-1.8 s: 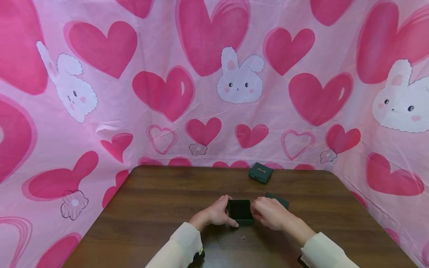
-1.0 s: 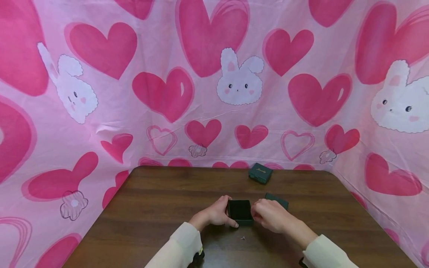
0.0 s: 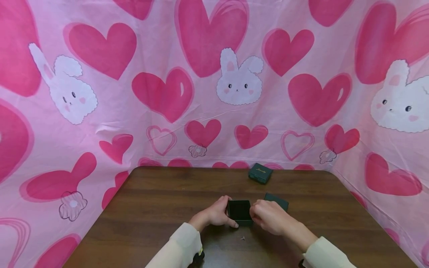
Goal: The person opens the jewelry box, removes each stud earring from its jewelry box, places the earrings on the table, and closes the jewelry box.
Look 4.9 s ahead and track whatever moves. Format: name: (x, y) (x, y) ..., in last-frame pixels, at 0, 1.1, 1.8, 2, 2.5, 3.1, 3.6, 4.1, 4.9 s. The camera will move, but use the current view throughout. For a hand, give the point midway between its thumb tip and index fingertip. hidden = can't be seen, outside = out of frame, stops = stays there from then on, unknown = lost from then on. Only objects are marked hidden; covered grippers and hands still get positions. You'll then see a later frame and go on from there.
right hand: (254, 224) (251, 231) (248, 244) (248, 247) (249, 249) (250, 245) (252, 233) (255, 225) (263, 209)

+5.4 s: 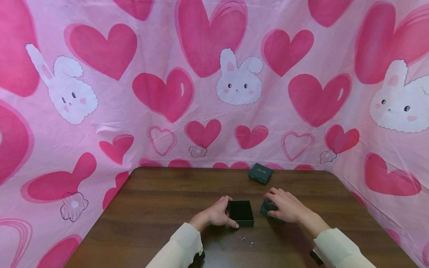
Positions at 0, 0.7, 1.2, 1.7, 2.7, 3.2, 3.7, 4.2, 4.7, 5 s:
green jewelry box lid with gold lettering: (270, 208) (271, 206) (270, 206) (269, 206) (264, 205) (261, 206) (259, 208) (255, 209) (250, 208) (247, 208)
right hand: (267, 209) (270, 213) (272, 211) (271, 209) (264, 207) (261, 209) (260, 211) (256, 212) (249, 211) (246, 211)

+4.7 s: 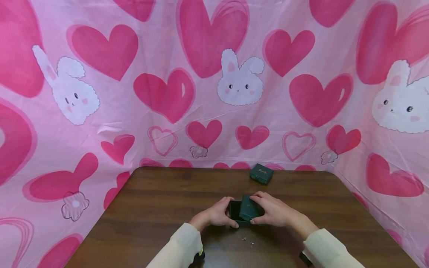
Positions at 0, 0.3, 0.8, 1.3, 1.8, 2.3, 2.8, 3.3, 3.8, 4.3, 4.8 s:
dark green jewelry box base: (236, 214) (234, 214) (233, 216) (237, 222) (237, 224) (236, 225) (237, 225) (238, 225) (239, 224) stops
green jewelry box lid with gold lettering: (250, 208) (247, 208) (243, 208) (241, 209) stops
right hand: (250, 212) (247, 211) (243, 212) (240, 213) (239, 214) (239, 215) (238, 216) (237, 217) (237, 217) (241, 218) (241, 218)

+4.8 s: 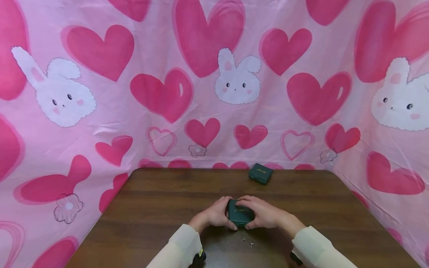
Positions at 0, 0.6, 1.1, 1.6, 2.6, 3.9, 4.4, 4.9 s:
dark green jewelry box base: (240, 224) (240, 215) (229, 198) (214, 187) (205, 187) stops
green jewelry box lid with gold lettering: (241, 212) (239, 203) (227, 188) (212, 180) (203, 180) stops
dark green jewelry box base: (259, 179) (259, 179) (259, 179) (259, 179) (259, 179) (256, 179) (250, 186) (244, 197)
green jewelry box lid with gold lettering: (261, 172) (261, 172) (261, 172) (261, 172) (261, 172) (258, 173) (251, 178) (244, 187)
left hand: (236, 216) (233, 208) (222, 193) (207, 184) (198, 182) (233, 198) (237, 195) (239, 191)
right hand: (240, 218) (242, 211) (252, 206) (261, 202) (267, 186) (264, 179) (256, 181) (250, 189)

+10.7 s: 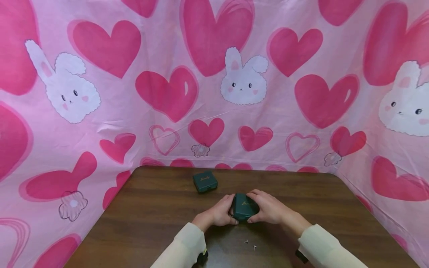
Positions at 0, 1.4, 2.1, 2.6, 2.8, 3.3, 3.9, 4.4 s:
green jewelry box lid with gold lettering: (245, 206) (250, 206) (253, 205) (254, 205) (255, 205) (257, 205) (260, 204) (262, 205)
right hand: (247, 211) (250, 211) (255, 211) (256, 211) (257, 211) (259, 210) (262, 209) (265, 210)

